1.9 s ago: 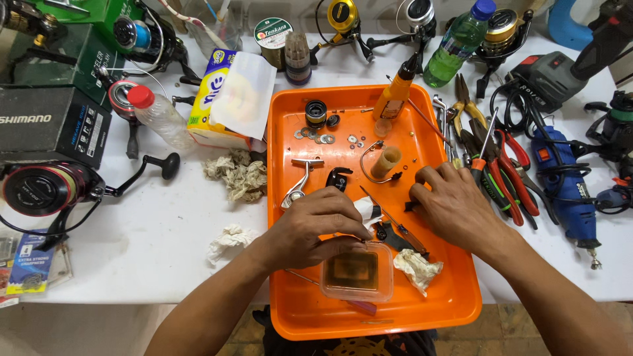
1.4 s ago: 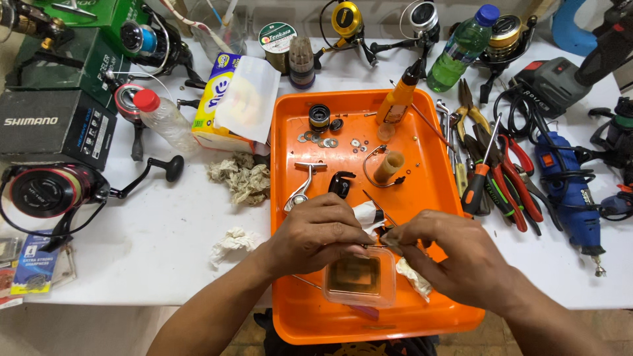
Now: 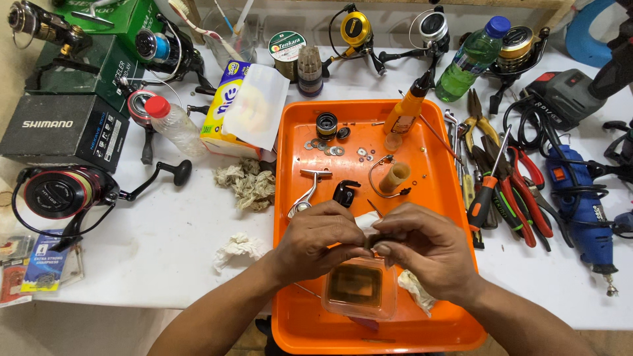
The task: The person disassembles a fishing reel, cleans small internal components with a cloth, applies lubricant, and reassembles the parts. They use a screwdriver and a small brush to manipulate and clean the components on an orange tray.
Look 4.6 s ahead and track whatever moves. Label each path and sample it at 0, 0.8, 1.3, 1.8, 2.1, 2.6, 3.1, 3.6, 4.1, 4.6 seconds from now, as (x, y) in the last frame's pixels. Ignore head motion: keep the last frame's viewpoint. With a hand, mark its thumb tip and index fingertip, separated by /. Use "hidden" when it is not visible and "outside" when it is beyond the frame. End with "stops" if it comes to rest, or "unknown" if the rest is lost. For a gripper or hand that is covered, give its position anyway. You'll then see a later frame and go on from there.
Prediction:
small dark piece of sandpaper: (381, 238) (379, 227) (378, 221) hidden hidden hidden hidden hidden hidden hidden
tiny metal reel part: (373, 251) (367, 254) (364, 235) hidden hidden hidden hidden hidden hidden hidden
left hand: (368, 254)/(363, 242) (368, 249)/(362, 249) (363, 233)/(363, 231) (363, 234)/(363, 232) (367, 226)/(370, 225) (364, 226)/(368, 229) stops
right hand: (381, 247)/(376, 230) (364, 243)/(371, 231) (378, 218)/(383, 212) (366, 226)/(369, 220) (370, 220)/(375, 214) (367, 228)/(373, 222) stops

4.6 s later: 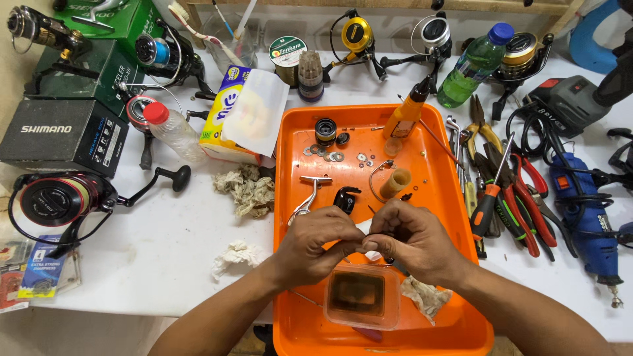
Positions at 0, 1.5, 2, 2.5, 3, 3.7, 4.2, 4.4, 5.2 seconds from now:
left hand: (363, 240)/(366, 244) (360, 242)/(360, 244) (362, 243)/(362, 245) (363, 242)/(364, 249) (365, 242)/(368, 247) (363, 240)/(364, 241) (370, 243)/(371, 247) (367, 242)/(369, 246) (372, 253)/(373, 257)
right hand: (366, 240)/(371, 233) (376, 239)/(379, 232) (373, 242)/(375, 235) (369, 245)/(373, 236) (373, 241)/(376, 232) (377, 240)/(380, 232) (375, 247)/(375, 231) (371, 247)/(371, 228) (367, 263)/(363, 237)

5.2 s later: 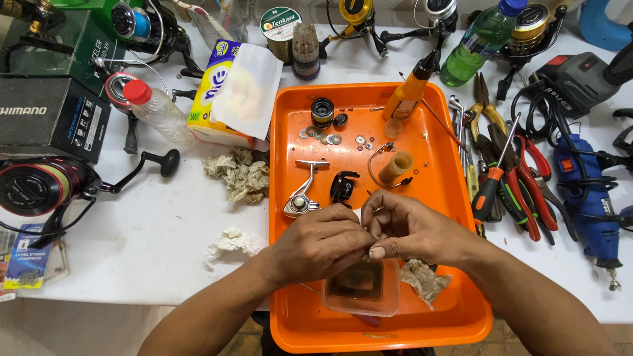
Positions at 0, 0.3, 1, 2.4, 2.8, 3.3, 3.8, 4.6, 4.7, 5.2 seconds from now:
left hand: (373, 242)/(374, 245) (374, 243)/(377, 247) (377, 248)/(376, 248) (362, 227)/(367, 225) (364, 230)/(371, 228) (368, 229)/(378, 226) (369, 231)/(380, 230) (371, 229)/(376, 230) stops
right hand: (366, 250)/(362, 223) (368, 254)/(362, 225) (373, 254)/(358, 225) (397, 225)/(387, 209) (393, 220)/(379, 225) (393, 225)/(383, 214) (380, 231)/(378, 215) (381, 232)/(375, 219) (380, 232)/(376, 216) (380, 226)/(376, 216)

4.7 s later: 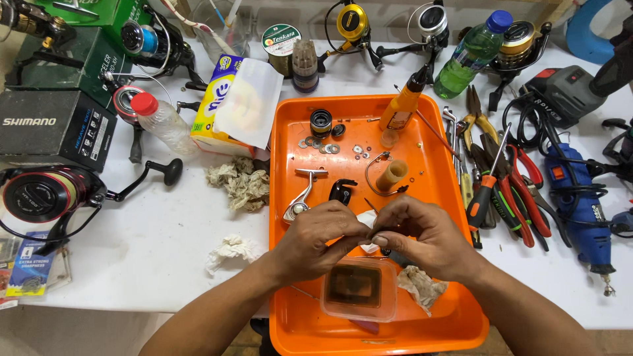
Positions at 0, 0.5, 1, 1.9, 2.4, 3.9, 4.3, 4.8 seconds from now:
small dark piece of sandpaper: (374, 233) (374, 231) (372, 235) (371, 234) (371, 237) (391, 214) stops
left hand: (366, 234)/(373, 234) (365, 232)/(372, 233) (364, 235)/(369, 237) (363, 234)/(364, 237) (364, 236)/(366, 239) (395, 231)/(394, 233) (392, 226)/(391, 222) (392, 226)/(392, 224)
right hand: (377, 238)/(373, 223) (377, 233)/(373, 223) (372, 236)/(370, 225) (373, 237)/(371, 227) (371, 238)/(371, 226) (395, 214)/(401, 213) stops

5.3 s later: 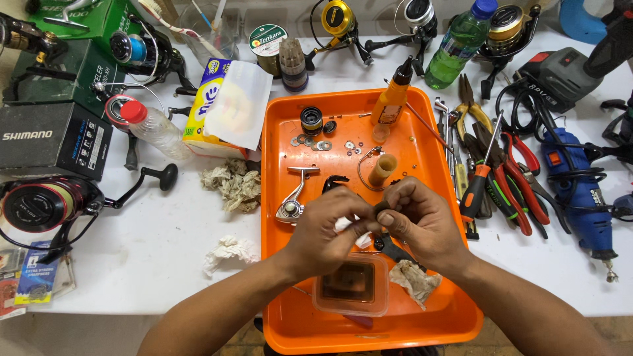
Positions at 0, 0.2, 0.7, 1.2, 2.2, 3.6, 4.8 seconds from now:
small dark piece of sandpaper: (381, 208) (380, 209) (380, 208) (379, 207) (381, 206) (391, 216) (382, 217)
right hand: (381, 211)/(386, 210) (380, 210)/(386, 209) (381, 210)/(387, 211) (380, 209)/(387, 210) (380, 209)/(389, 209) (393, 221)/(395, 213) (384, 222)/(387, 218)

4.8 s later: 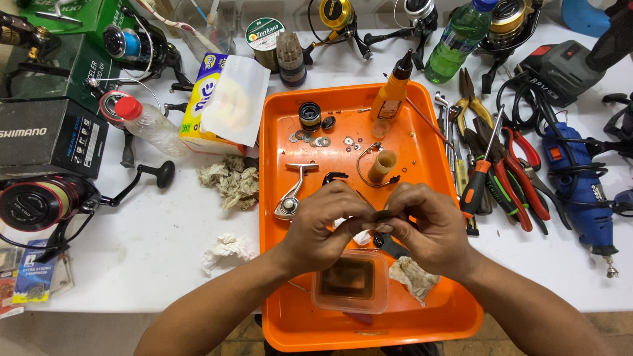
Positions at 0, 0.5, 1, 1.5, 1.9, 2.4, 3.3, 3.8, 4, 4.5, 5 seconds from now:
small dark piece of sandpaper: (382, 215) (388, 210) (391, 205) (384, 208) (385, 208) (382, 208) (379, 211) (379, 213) (380, 211) (381, 210) (395, 197)
right hand: (383, 219)/(387, 215) (386, 216)/(392, 212) (389, 208)/(395, 204) (383, 215)/(389, 211) (384, 213)/(391, 207) (384, 210)/(388, 207) (382, 215)/(386, 210) (381, 214)/(386, 211) (380, 214)/(384, 209) (377, 216)/(383, 211) (392, 203)/(393, 199)

